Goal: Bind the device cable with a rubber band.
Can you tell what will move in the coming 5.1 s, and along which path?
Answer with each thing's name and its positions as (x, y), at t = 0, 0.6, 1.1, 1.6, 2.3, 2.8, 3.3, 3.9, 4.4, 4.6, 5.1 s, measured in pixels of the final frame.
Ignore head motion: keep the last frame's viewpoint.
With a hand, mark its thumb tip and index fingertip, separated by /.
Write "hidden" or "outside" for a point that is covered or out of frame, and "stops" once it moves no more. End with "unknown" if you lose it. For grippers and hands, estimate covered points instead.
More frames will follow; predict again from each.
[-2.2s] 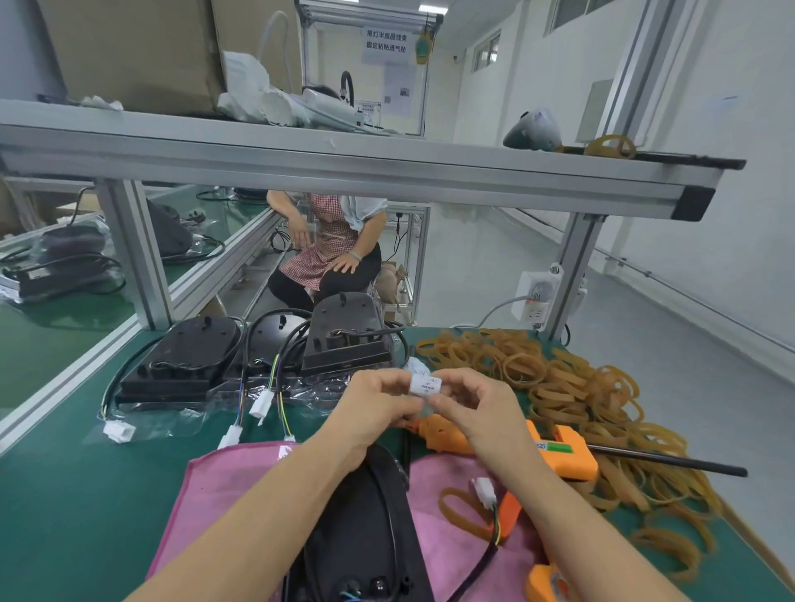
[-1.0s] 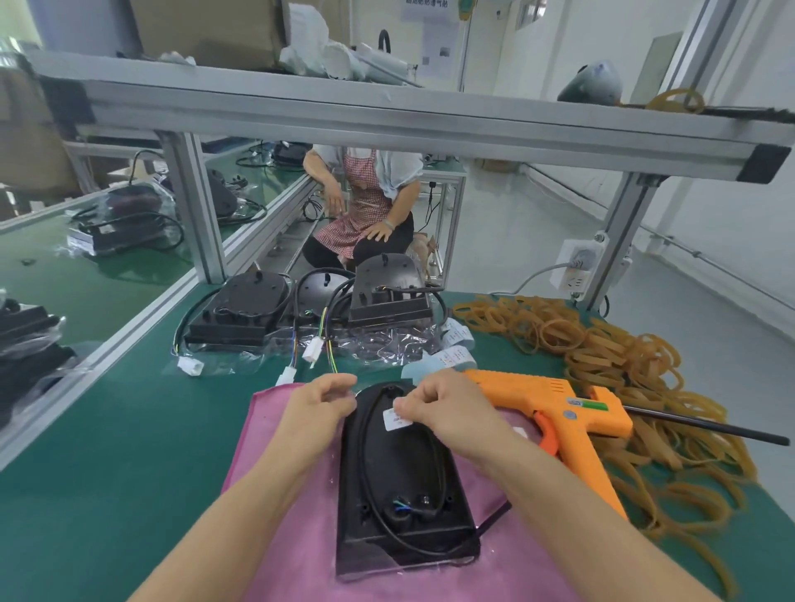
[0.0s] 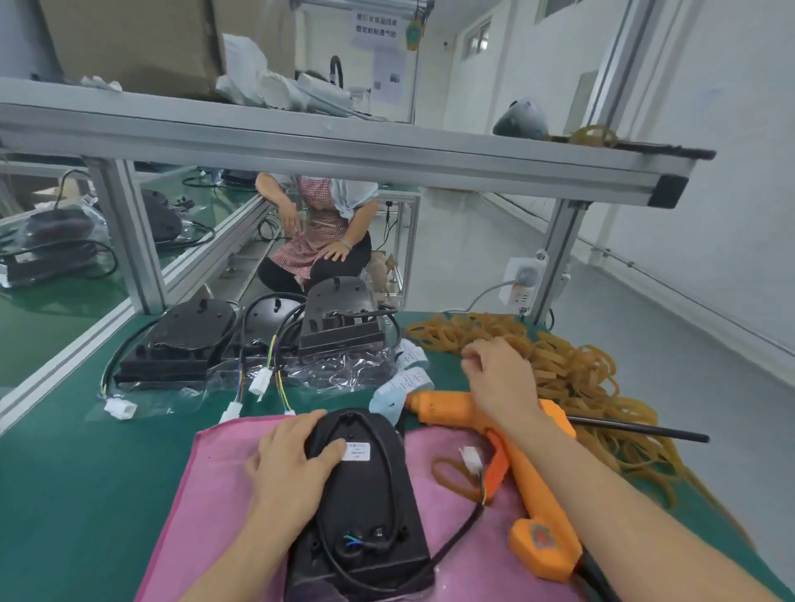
black device with cable: (358, 509) (370, 489) (366, 508) (366, 508) (365, 504) (363, 496) (359, 504) (366, 503) (369, 485) (368, 477) (360, 466)
small white label: (356, 452) (356, 452) (356, 452) (356, 452) (356, 452) (367, 442) (365, 446) (367, 460) (374, 436) (380, 426) (368, 415)
tan rubber band: hidden hidden (424, 392) (399, 384) (417, 410) (428, 427) (399, 397) (327, 418) (350, 445) (357, 430) (353, 421)
left hand: (344, 439)/(329, 409) (352, 424)/(342, 395) (404, 392)/(406, 349) (397, 411)/(409, 427) (340, 434)/(326, 459) (344, 443)/(329, 375) (392, 403)/(391, 382) (256, 391)/(267, 375) (320, 424)/(351, 422) (367, 506)/(357, 443) (360, 496)/(354, 438)
right hand: (467, 356)/(462, 349) (511, 354)/(501, 353) (442, 383)/(440, 396) (403, 388)/(390, 366) (377, 443)/(413, 453) (387, 461)/(410, 417) (366, 452)/(358, 396) (369, 460)/(364, 390) (374, 442)/(377, 373) (379, 403)/(389, 348) (403, 414)/(410, 421)

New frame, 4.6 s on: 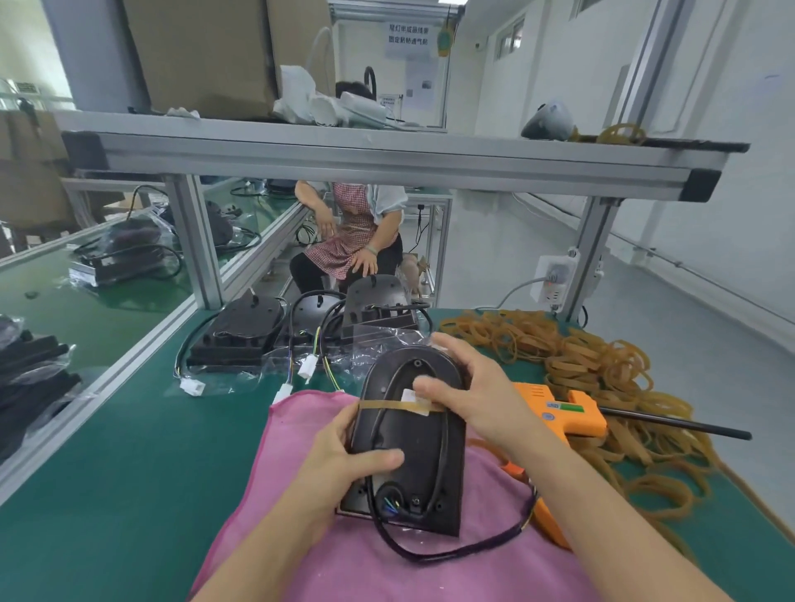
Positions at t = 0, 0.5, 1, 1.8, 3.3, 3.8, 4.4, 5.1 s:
black device with cable: (406, 441) (399, 433) (403, 440) (399, 442) (341, 370) (380, 387) (390, 397) (402, 402)
small white label: (416, 401) (405, 393) (405, 398) (404, 399) (326, 330) (372, 343) (392, 352) (408, 361)
tan rubber band: (395, 406) (391, 399) (400, 405) (398, 405) (321, 342) (367, 353) (390, 363) (401, 370)
tan rubber band: hidden hidden hidden (452, 358) (436, 442) (450, 385) (442, 406) (447, 423)
left hand: (405, 470)/(395, 419) (398, 462)/(392, 415) (397, 453)/(397, 424) (395, 444)/(394, 434) (348, 367)/(328, 362) (382, 392)/(365, 372) (392, 408)/(381, 381) (427, 463)/(370, 357)
right hand: (415, 382)/(424, 334) (437, 394)/(443, 401) (532, 361)/(518, 359) (464, 340)/(464, 352) (429, 413)/(418, 427) (420, 385)/(426, 390) (412, 407)/(414, 425) (414, 436)/(407, 437)

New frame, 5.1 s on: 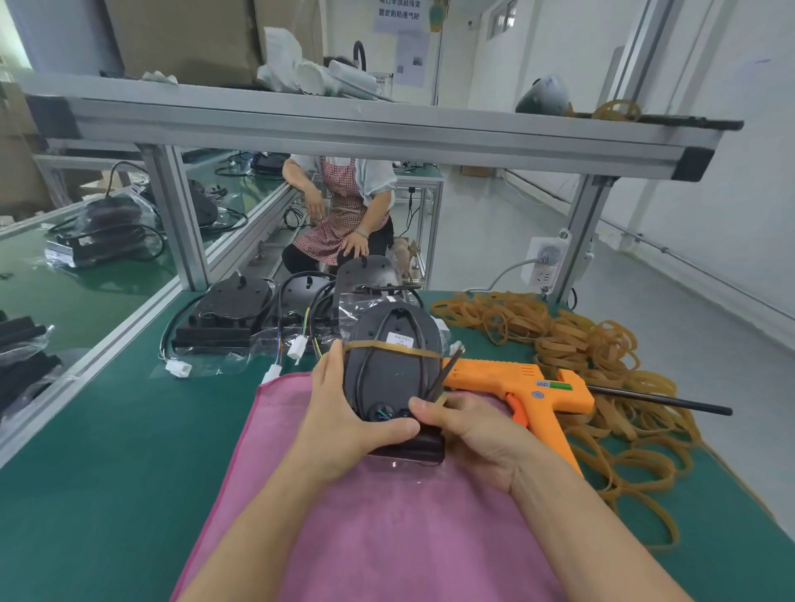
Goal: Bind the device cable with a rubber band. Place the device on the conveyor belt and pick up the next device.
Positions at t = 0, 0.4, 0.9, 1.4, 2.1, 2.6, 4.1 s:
black device with cable: (394, 380) (402, 369) (416, 348) (410, 353) (434, 367) (422, 365) (210, 356)
small white label: (400, 340) (419, 331) (439, 326) (439, 319) (433, 322) (411, 313) (127, 303)
tan rubber band: (393, 349) (410, 337) (432, 332) (432, 325) (427, 332) (405, 324) (124, 310)
tan rubber band: (439, 401) (425, 400) (409, 399) (392, 398) (404, 401) (408, 376) (180, 351)
left hand: (418, 439)/(361, 336) (417, 417)/(352, 319) (420, 408)/(412, 420) (361, 424)/(352, 377) (335, 446)/(369, 386) (349, 384)/(352, 400) (150, 354)/(141, 351)
right hand: (405, 414)/(399, 416) (405, 400)/(394, 406) (396, 379)/(405, 396) (401, 372)/(403, 373) (453, 410)/(455, 399) (450, 396)/(446, 385) (216, 338)/(237, 315)

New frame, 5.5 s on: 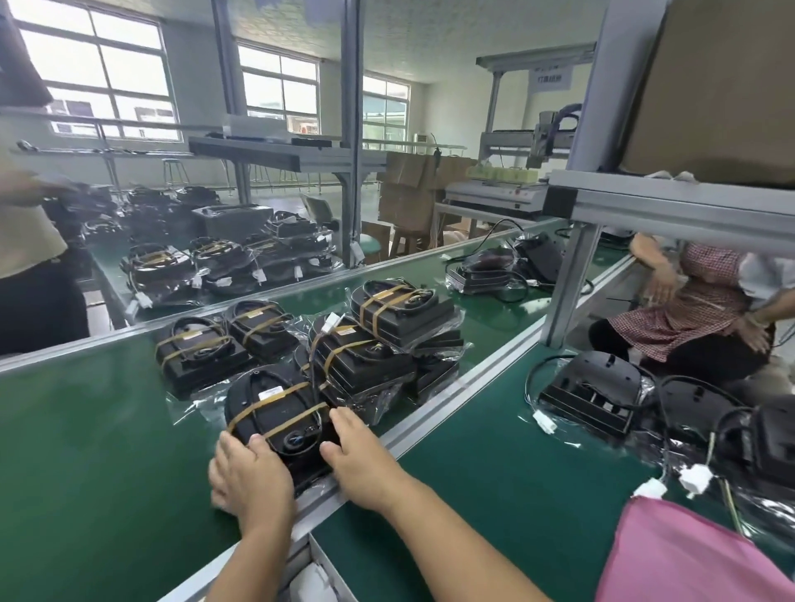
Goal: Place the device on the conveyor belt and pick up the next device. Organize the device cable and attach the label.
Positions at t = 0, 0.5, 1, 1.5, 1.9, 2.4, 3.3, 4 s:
black device with cable: (776, 434) (776, 434) (776, 434) outside outside outside outside outside
left hand: (246, 438)/(221, 436) (476, 415)/(459, 374) (719, 418)/(693, 411) outside outside outside/(775, 593) outside outside
right hand: (326, 436)/(333, 406) (499, 435)/(510, 401) outside outside outside outside outside outside

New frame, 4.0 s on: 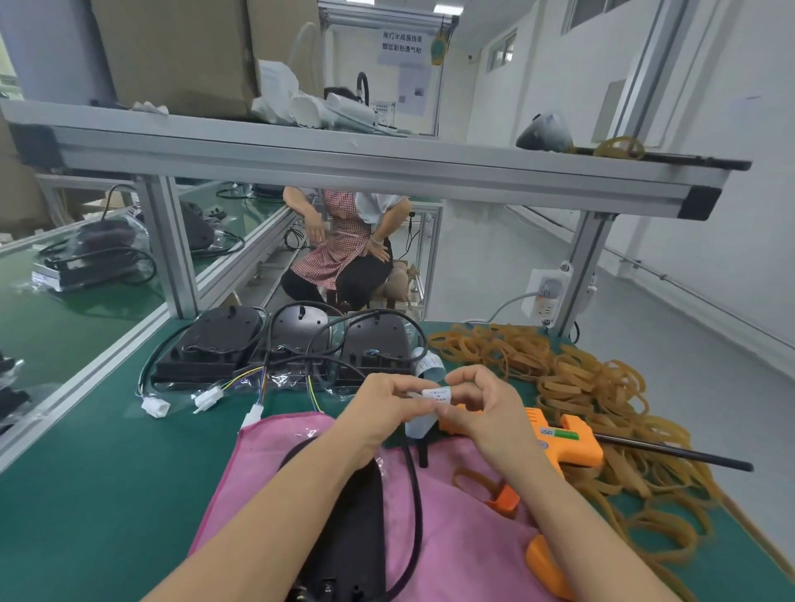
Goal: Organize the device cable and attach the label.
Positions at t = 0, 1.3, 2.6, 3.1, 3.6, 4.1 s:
black device with cable: (338, 528) (314, 546) (375, 518) (378, 512) stops
small white label: (436, 396) (321, 479) (382, 456) stops
pale blue label backing strip: (424, 407) (399, 395) stops
left hand: (438, 404)/(445, 388) (269, 467)/(283, 445) (365, 461)/(361, 460) (414, 541)/(371, 461) (281, 419)/(272, 379) (236, 400)/(253, 356)
right hand: (434, 409)/(444, 385) (309, 471)/(316, 490) (401, 483)/(415, 506) (391, 490)/(409, 490) (402, 435)/(399, 414) (402, 436)/(398, 402)

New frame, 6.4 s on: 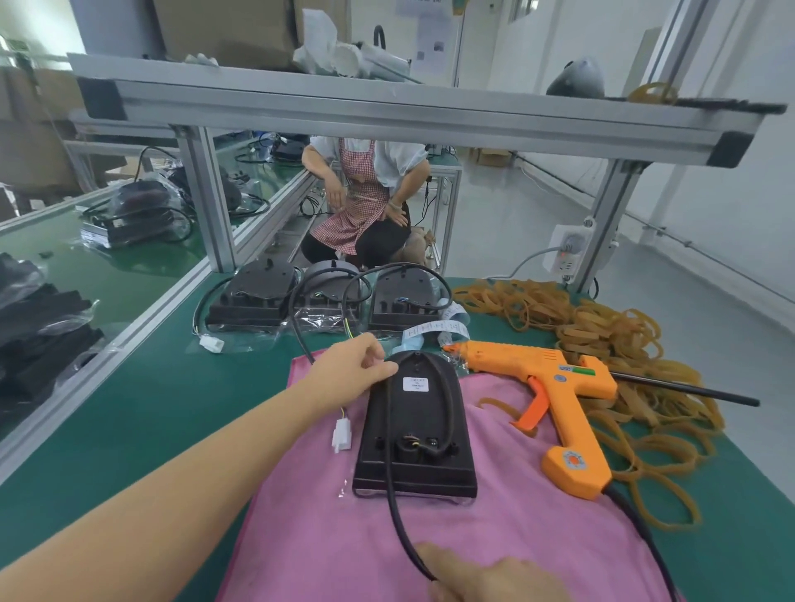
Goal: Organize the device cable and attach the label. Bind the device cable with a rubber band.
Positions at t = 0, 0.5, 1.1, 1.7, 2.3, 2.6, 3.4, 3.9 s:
black device with cable: (415, 425) (424, 425) (426, 423) (428, 419) (422, 429) (419, 428) (427, 409) (417, 410)
left hand: (395, 364)/(383, 364) (403, 497)/(406, 450) (393, 485)/(394, 461) (440, 447)/(446, 465) (450, 393)/(461, 360) (440, 387)/(455, 357) (438, 374)/(452, 347) (404, 314)/(415, 279)
right hand: (412, 544)/(428, 561) (498, 515)/(491, 507) (450, 378)/(441, 380) (473, 416)/(465, 410) (447, 399)/(433, 383) (442, 392)/(431, 376) (515, 320)/(519, 323) (489, 294)/(494, 312)

